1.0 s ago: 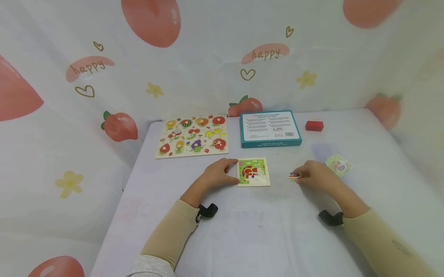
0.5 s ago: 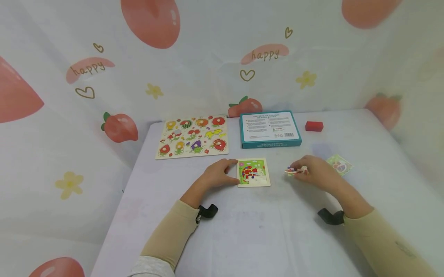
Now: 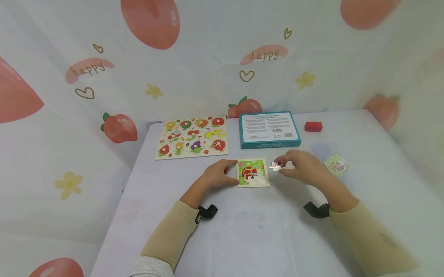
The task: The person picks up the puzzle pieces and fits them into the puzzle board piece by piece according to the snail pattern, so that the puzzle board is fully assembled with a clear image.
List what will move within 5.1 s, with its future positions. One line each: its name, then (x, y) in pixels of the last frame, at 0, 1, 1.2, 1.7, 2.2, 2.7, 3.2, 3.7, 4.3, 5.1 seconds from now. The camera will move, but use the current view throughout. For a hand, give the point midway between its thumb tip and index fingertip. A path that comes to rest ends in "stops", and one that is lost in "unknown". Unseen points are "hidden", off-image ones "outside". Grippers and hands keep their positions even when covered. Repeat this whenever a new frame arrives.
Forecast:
red and purple puzzle piece: (275, 166) (253, 175) (251, 176) stops
right hand: (276, 169) (252, 179) (250, 181) (250, 183) (251, 182) (252, 180) (265, 175) (288, 174) (306, 176) (303, 170)

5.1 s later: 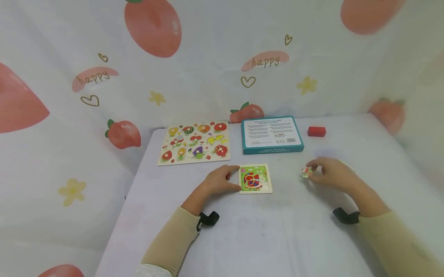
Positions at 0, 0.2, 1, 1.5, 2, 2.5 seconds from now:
green, red and white puzzle piece: (306, 172) (304, 168) (278, 169) (265, 179) (265, 183) hidden
right hand: (306, 175) (303, 171) (276, 171) (264, 182) (262, 189) unknown

